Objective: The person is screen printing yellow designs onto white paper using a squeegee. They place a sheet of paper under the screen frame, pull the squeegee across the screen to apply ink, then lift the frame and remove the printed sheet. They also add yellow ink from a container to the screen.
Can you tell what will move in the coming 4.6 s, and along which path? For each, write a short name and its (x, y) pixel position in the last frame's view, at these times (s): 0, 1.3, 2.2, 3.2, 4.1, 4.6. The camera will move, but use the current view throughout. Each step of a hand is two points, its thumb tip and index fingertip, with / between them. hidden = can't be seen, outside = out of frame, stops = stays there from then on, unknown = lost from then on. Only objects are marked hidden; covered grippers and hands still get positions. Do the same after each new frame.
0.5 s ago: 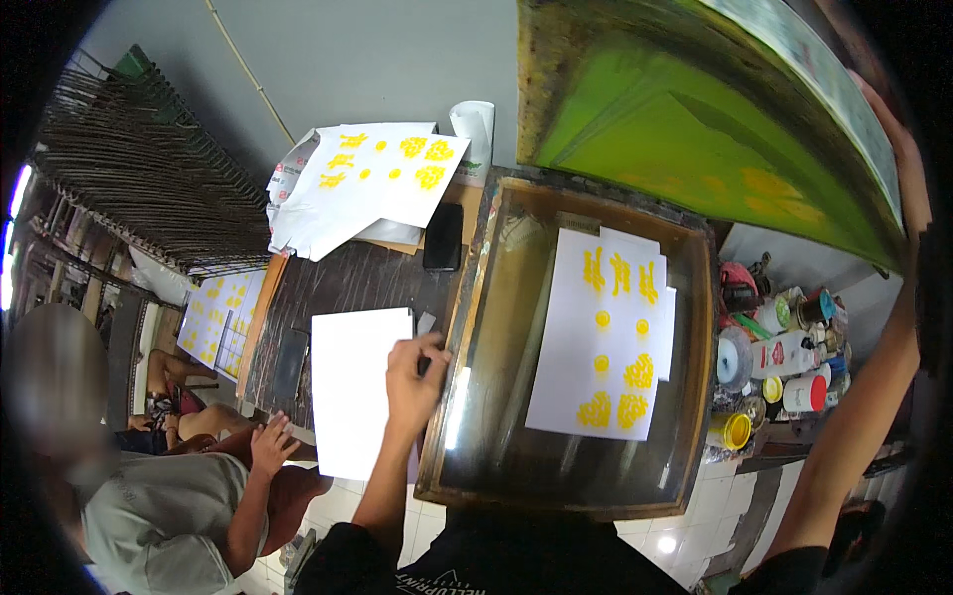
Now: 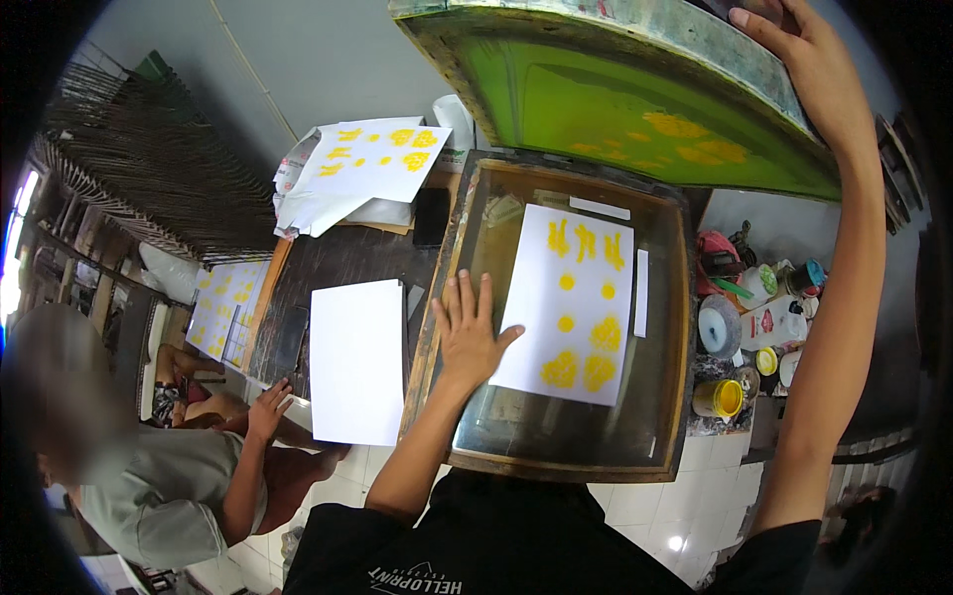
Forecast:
green mesh screen printing frame: (640, 97) (629, 146) (708, 137) (575, 308) (567, 305) (566, 304)
wooden-handled squeegee: hidden (710, 61) (707, 41) (574, 379) (586, 225) (591, 170)
white paper sheet: (566, 305) (290, 371) (290, 371) hidden hidden hidden
white paper sheet: (357, 361) (374, 366) (566, 305) hidden hidden hidden
left hand: (519, 330)/(477, 278) (410, 435)/(418, 419) (630, 278)/(618, 238) (502, 440)/(515, 430) (475, 458)/(499, 458) (480, 456)/(506, 455)
right hand: (735, 17)/(762, 19) (745, 85)/(762, 68) (779, 66)/(769, 77) (570, 399)/(587, 365) (584, 239)/(592, 213) (584, 177)/(593, 160)

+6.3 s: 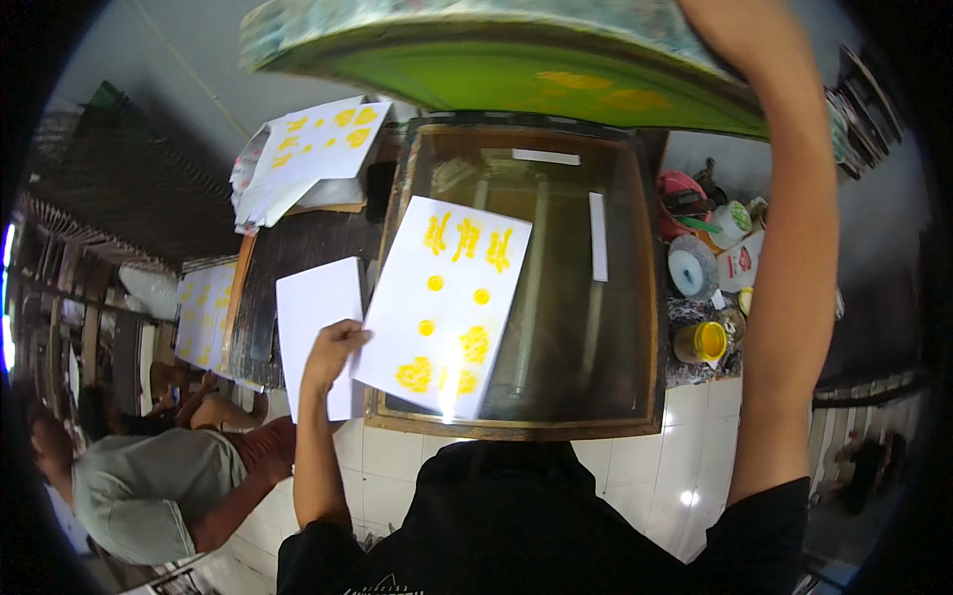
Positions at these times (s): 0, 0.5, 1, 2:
green mesh screen printing frame: (543, 71) hidden hidden (601, 43)
white paper sheet: (444, 306) (283, 360) (258, 346) (258, 346)
white paper sheet: (317, 327) (317, 327) (356, 344) (523, 259)
left hand: (364, 341)/(357, 332) (336, 390)/(316, 351) (394, 421)/(393, 392) (588, 213)/(574, 179)

